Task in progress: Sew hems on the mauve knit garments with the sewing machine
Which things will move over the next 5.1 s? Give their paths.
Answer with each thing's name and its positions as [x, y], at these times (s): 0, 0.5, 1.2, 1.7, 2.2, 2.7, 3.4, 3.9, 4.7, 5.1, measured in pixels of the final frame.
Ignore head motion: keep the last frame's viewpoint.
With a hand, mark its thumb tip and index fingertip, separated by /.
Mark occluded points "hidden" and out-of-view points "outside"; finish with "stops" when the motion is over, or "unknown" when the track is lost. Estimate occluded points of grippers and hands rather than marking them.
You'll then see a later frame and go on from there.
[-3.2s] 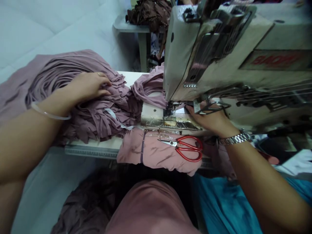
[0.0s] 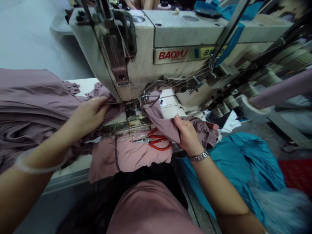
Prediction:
mauve knit fabric piece: [158, 117] [160, 113] [137, 119] [117, 111] [116, 110] [115, 109] [115, 110] [114, 107] [112, 104] [111, 103]
right hand: [174, 117]/[171, 128] [192, 114]/[185, 117] [148, 130]/[142, 114] [142, 134]/[139, 122] [139, 133]/[135, 124] [140, 128]/[135, 121] [136, 133]/[134, 123] [135, 128]/[132, 116] [135, 124]/[131, 118] [138, 123]/[132, 117]

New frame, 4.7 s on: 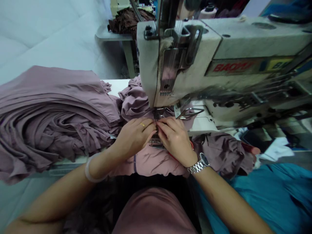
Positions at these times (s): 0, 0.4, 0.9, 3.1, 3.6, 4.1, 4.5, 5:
mauve knit fabric piece: [141, 107] [140, 106] [140, 104] [130, 83] stops
mauve knit fabric piece: hidden hidden hidden [131, 99] [178, 118] [145, 110] [141, 111] [138, 112]
left hand: [155, 132]/[156, 126] [154, 131]/[156, 124] [153, 129]/[156, 123] [123, 105]/[130, 100] [111, 110]/[111, 112] [119, 107]/[117, 101] [148, 136]/[154, 128] [154, 137]/[158, 127]

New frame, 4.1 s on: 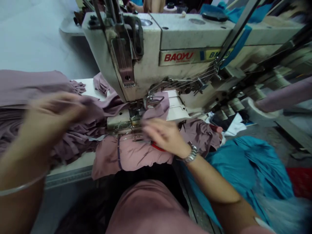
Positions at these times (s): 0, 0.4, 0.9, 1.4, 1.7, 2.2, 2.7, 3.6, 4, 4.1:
left hand: [89, 104]/[89, 99] [128, 131]/[133, 123] [134, 132]/[137, 121] [132, 129]/[136, 118] [131, 132]/[136, 121] [131, 133]/[137, 121] [131, 130]/[136, 118] [133, 129]/[135, 122] [134, 126]/[135, 118] [134, 125]/[134, 118]
right hand: [150, 132]/[147, 126] [156, 128]/[148, 120] [147, 130]/[143, 118] [145, 129]/[142, 117] [142, 133]/[137, 120] [142, 133]/[138, 120] [141, 132]/[137, 119] [140, 126]/[136, 120] [141, 123]/[136, 116] [142, 123]/[137, 117]

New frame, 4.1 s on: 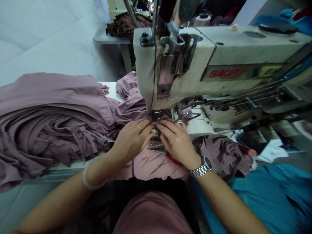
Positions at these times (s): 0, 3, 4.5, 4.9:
mauve knit fabric piece: hidden [115, 114] [136, 110] [135, 112]
left hand: [153, 134]/[153, 126] [84, 116]/[88, 113] [127, 126]/[126, 120] [145, 139]/[151, 132]

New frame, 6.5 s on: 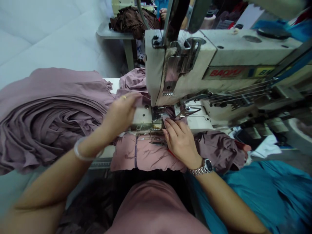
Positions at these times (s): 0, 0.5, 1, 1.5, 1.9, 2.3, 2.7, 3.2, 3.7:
mauve knit fabric piece: [141, 99] [138, 106] [137, 106] [138, 106] [138, 105] [137, 105] [138, 105] [137, 104] [139, 106]
left hand: [137, 107]/[145, 102] [147, 132]/[157, 124] [153, 134]/[158, 124] [153, 132]/[159, 122] [153, 133]/[157, 123] [152, 133]/[157, 123] [152, 133]/[157, 122] [152, 132]/[157, 120] [152, 132]/[157, 127]
right hand: [164, 132]/[164, 122] [164, 135]/[162, 123] [164, 134]/[161, 123] [163, 135]/[161, 123] [161, 134]/[159, 123] [161, 135]/[159, 123] [160, 134]/[159, 123] [161, 133]/[158, 121] [162, 133]/[158, 124]

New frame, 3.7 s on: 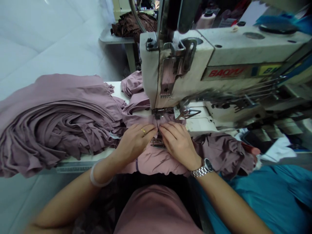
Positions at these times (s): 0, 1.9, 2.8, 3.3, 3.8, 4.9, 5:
mauve knit fabric piece: hidden hidden [133, 108] [181, 116] [141, 110] stops
left hand: [153, 136]/[158, 130] [107, 108]/[107, 108] [109, 115]/[118, 109] [112, 99]/[113, 97] unknown
right hand: [163, 136]/[158, 127] [175, 112]/[178, 115] [198, 115]/[199, 111] [243, 129]/[234, 127] [192, 129]/[188, 129] [167, 137]/[163, 126] [167, 137]/[163, 125]

